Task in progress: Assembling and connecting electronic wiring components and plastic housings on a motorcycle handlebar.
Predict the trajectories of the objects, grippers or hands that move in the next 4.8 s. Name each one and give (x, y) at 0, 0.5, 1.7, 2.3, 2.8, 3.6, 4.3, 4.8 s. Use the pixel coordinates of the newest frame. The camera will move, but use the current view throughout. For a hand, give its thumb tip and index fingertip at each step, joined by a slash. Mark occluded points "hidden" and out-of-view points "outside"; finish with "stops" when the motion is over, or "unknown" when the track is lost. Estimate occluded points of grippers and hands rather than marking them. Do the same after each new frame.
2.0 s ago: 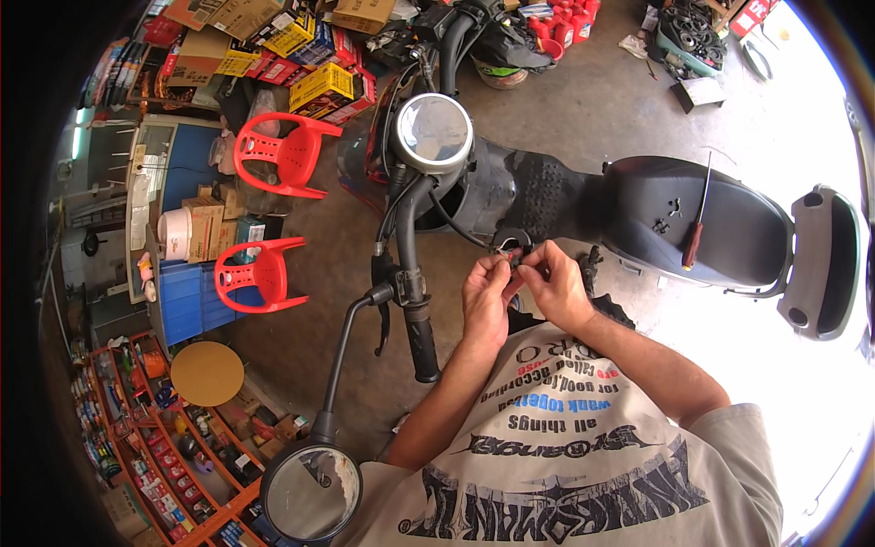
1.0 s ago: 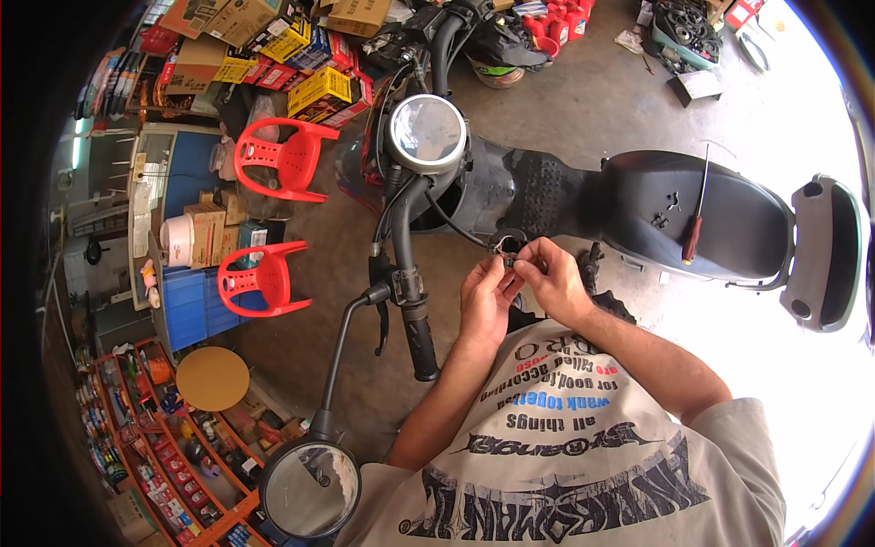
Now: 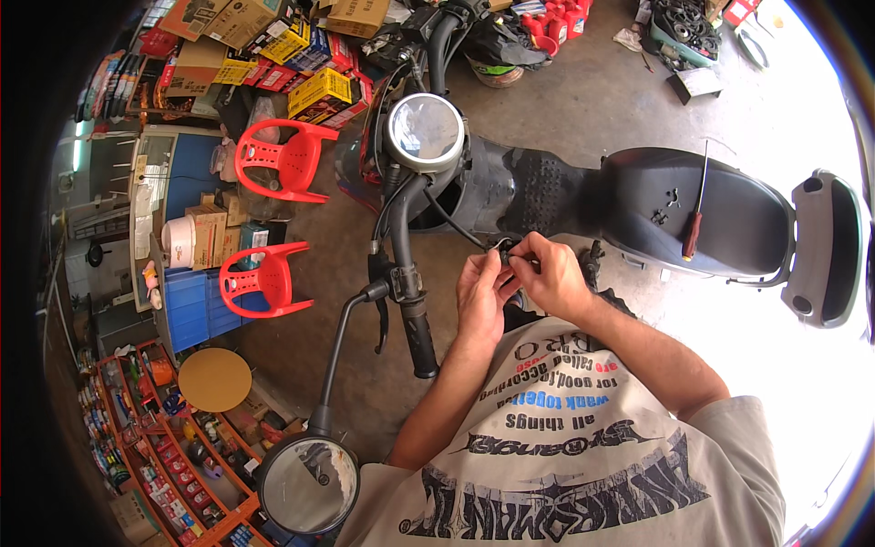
left hand: (492, 252)/(497, 257) (506, 264)/(498, 249) stops

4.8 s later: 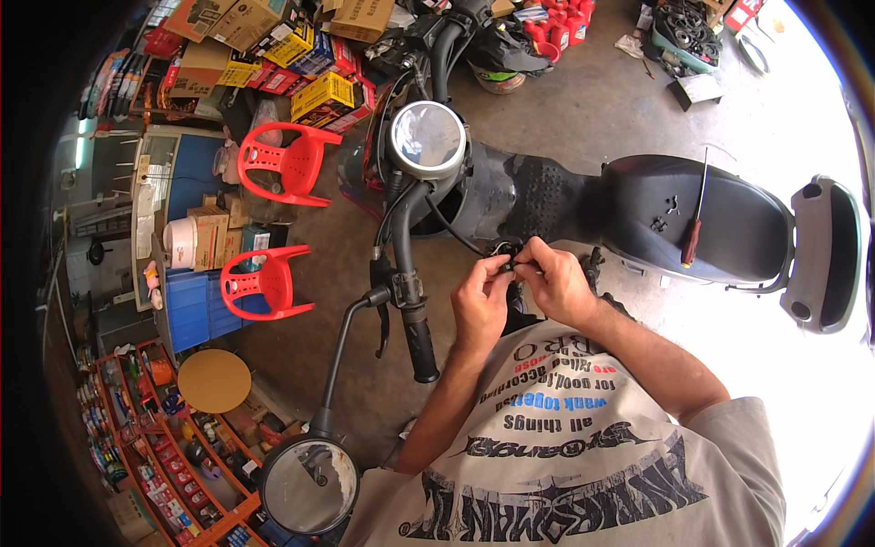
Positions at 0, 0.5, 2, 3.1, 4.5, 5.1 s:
right hand: (523, 270)/(528, 264) (525, 264)/(528, 263) (545, 249)/(544, 251) (733, 241)/(737, 240) (509, 274)/(515, 283) (510, 272)/(515, 284)

